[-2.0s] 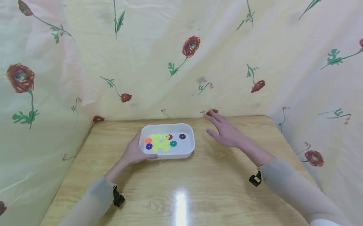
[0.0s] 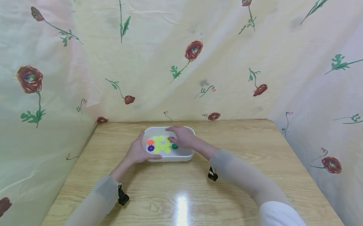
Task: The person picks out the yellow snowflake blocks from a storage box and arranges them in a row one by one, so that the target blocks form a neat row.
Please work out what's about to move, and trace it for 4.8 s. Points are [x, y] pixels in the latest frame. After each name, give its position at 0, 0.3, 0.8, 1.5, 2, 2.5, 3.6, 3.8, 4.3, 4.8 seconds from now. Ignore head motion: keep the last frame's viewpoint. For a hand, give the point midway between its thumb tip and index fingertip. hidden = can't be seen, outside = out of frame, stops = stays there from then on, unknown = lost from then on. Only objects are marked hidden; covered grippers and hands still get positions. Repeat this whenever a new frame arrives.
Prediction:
yellow snowflake block: [169, 139] [169, 139] [169, 139] [167, 139] [167, 139] [169, 139] [197, 127] [200, 128] [205, 129] [206, 131]
right hand: [173, 135] [172, 137] [173, 139] [173, 141] [175, 142] [174, 140] [204, 129] [207, 129] [212, 132] [213, 134]

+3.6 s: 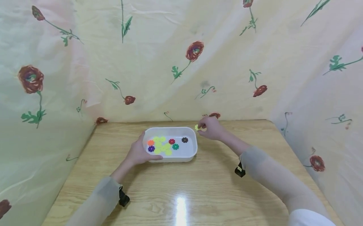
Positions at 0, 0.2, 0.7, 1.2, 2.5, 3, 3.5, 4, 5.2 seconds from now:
yellow snowflake block: [198, 127] [201, 128] [206, 129] [206, 131] [205, 141] stops
right hand: [205, 130] [208, 130] [212, 132] [213, 134] [212, 143] [211, 143] [212, 135] [206, 126] [173, 138]

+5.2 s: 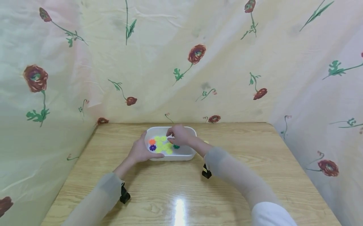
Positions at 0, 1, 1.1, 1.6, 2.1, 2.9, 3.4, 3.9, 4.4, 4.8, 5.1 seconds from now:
yellow snowflake block: [164, 148] [165, 147] [165, 147] [173, 140] [182, 133] [196, 129] [203, 130] [210, 134] [213, 136] [214, 139] [214, 141]
right hand: [173, 138] [169, 151] [169, 150] [177, 143] [185, 136] [201, 130] [208, 131] [214, 135] [218, 137] [218, 140] [218, 141]

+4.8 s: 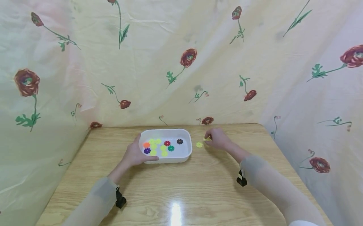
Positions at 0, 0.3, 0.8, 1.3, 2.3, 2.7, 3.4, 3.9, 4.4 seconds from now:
right hand: [212, 140] [211, 142] [212, 145] [212, 146] [211, 135] [204, 127] [192, 125] [182, 128] [175, 135]

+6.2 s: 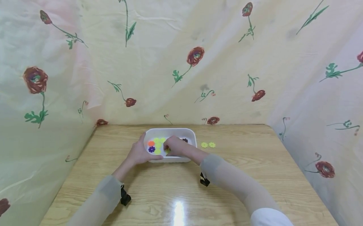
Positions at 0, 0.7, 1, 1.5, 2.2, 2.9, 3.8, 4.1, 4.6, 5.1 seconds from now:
yellow snowflake block: [168, 151] [170, 147] [176, 141] [184, 137] [195, 133] [203, 130] [211, 134] [214, 135] [217, 138] [219, 141]
right hand: [171, 154] [175, 149] [180, 144] [187, 140] [198, 135] [206, 132] [215, 135] [218, 136] [221, 139] [223, 142]

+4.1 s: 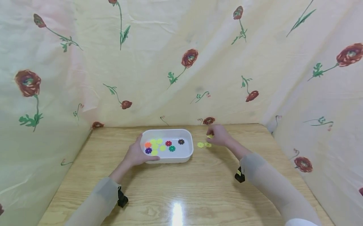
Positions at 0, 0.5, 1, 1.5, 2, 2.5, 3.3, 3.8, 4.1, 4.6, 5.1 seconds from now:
yellow snowflake block: [210, 136] [212, 139] [215, 142] stops
right hand: [214, 137] [217, 141] [219, 143] [220, 145] [219, 146] [219, 143] [204, 128] [191, 127] [185, 129] [175, 134] [169, 139]

